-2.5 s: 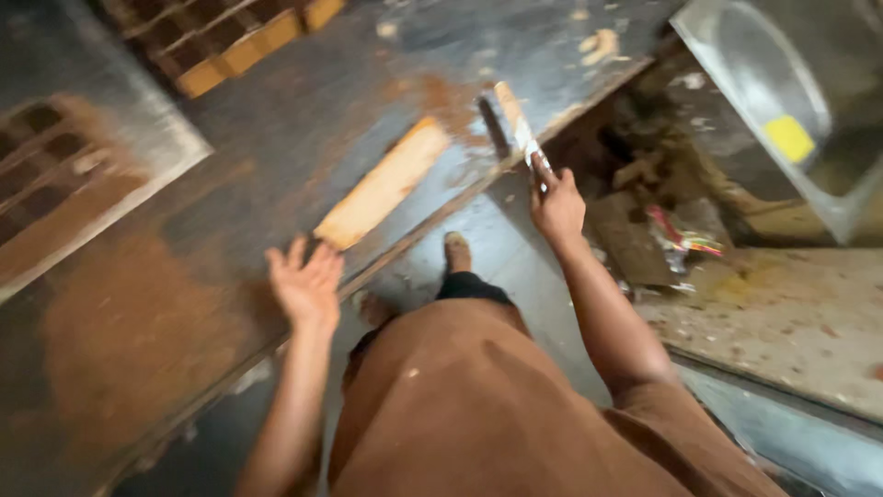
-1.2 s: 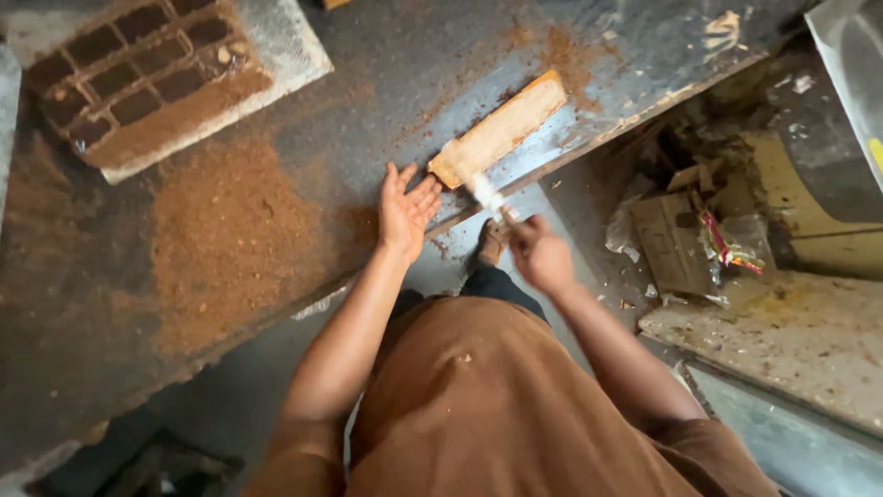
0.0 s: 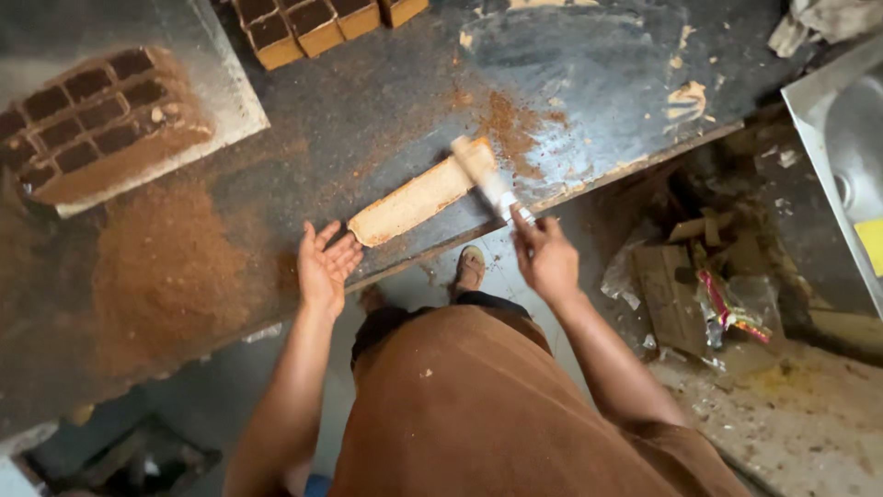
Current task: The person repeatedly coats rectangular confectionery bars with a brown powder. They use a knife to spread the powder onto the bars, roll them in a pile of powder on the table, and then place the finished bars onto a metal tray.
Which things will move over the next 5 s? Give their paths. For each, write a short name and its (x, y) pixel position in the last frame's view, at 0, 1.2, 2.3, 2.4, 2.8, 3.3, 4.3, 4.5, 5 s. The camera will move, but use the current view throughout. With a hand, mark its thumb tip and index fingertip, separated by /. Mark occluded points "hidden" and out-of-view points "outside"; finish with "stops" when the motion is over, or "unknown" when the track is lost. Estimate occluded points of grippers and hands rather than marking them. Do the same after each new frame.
metal spreading knife: (493, 186) (596, 39) stops
cream-coated cake strip: (421, 195) (421, 195) (421, 195) (421, 195) (421, 195) (412, 196) (383, 182) (361, 176) (64, 22)
pile of brown powder: (168, 269) (129, 273) (158, 265) stops
left hand: (305, 229)/(338, 223) (121, 309)/(122, 288) (233, 233)/(245, 211) (234, 231)/(247, 209) (271, 232)/(282, 218) (344, 242)/(328, 242) (354, 216)/(340, 192) (319, 210)/(314, 189) (42, 67)/(15, 33)
right hand: (512, 239)/(509, 214) (154, 280)/(125, 242) (336, 248)/(341, 201) (365, 222)/(377, 174) (384, 256)/(395, 210) (456, 175)/(465, 127) (423, 175)/(402, 148) (403, 174)/(385, 147) (123, 22)/outside

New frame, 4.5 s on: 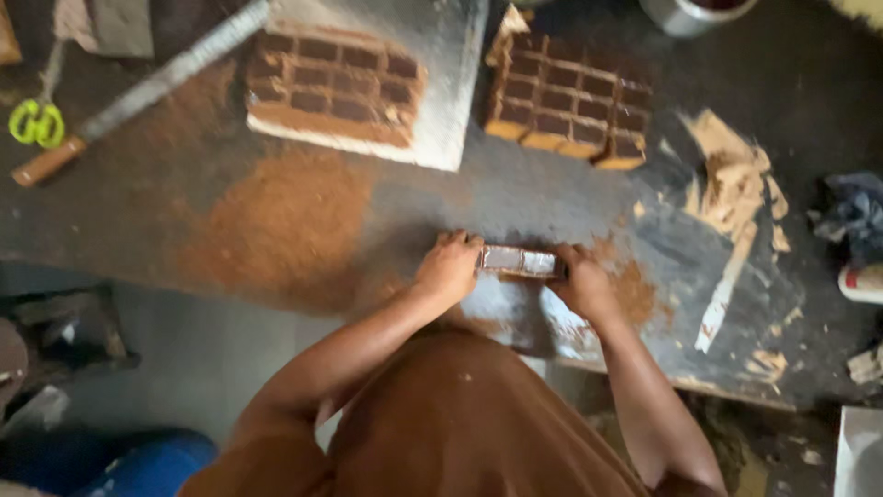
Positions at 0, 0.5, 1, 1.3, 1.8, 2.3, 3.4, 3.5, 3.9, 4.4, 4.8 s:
cream-coated cake strip: (517, 261) (406, 5) (372, 21) stops
pile of brown powder: (283, 228) (283, 228) (283, 228) (283, 228) (283, 228) (283, 228) (283, 228) (283, 228) (283, 228) (340, 209) (317, 197)
left hand: (468, 263)/(476, 244) (357, 15)/outside outside (253, 9)/outside (254, 67)/(260, 39) (312, 129)/(232, 70) (473, 283)/(421, 224) (451, 280)/(401, 224) (328, 281)/(307, 225) (326, 252)/(318, 214) (279, 191)/(304, 168)
right hand: (549, 282)/(551, 253) (442, 32)/outside (410, 28)/(408, 19) (472, 43)/(480, 19) (444, 90)/(464, 62) (400, 145)/(465, 79) (528, 208)/(553, 184) (469, 213)/(486, 180) (558, 284)/(555, 261) (427, 242)/(468, 226) (338, 229)/(350, 192)

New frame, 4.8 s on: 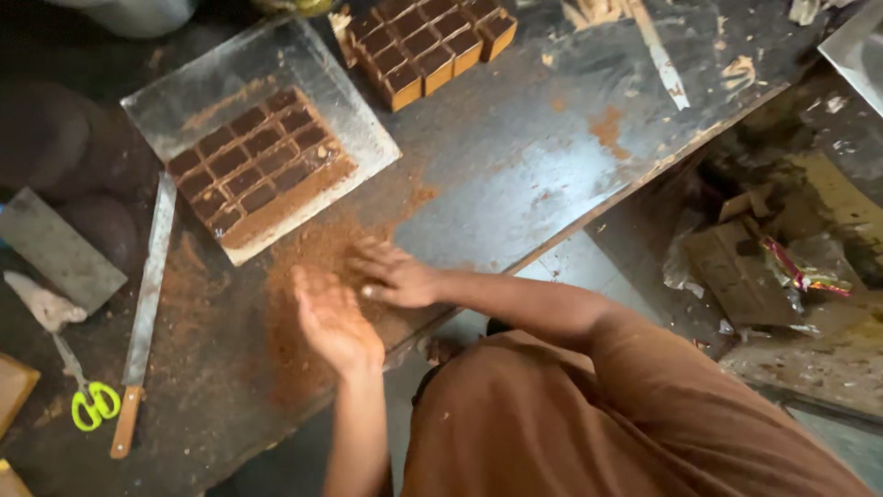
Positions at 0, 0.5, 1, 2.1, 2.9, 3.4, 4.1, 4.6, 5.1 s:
metal spreading knife: (660, 58) (660, 58) (660, 58) (660, 58) (660, 58) (660, 58) (663, 49) (665, 25) (602, 72)
chocolate-topped orange cake strip: (451, 62) (451, 62) (470, 66) (523, 179) (512, 190) (515, 204) stops
pile of brown powder: (328, 283) (347, 289) stops
left hand: (301, 302)/(301, 272) (451, 137)/(403, 126) (440, 118)/(409, 105) (487, 233)/(466, 221) (505, 249)/(488, 216) (539, 222)/(521, 189) (747, 208)/(709, 254) (733, 200)/(702, 228) (702, 208)/(673, 248)
right hand: (362, 291)/(346, 259) (523, 68)/(570, 2) (520, 50)/(536, 11) (567, 148)/(561, 126) (550, 171)/(559, 140) (615, 105)/(635, 80) (679, 75)/(684, 66) (679, 49)/(671, 23) (626, 89)/(614, 83)

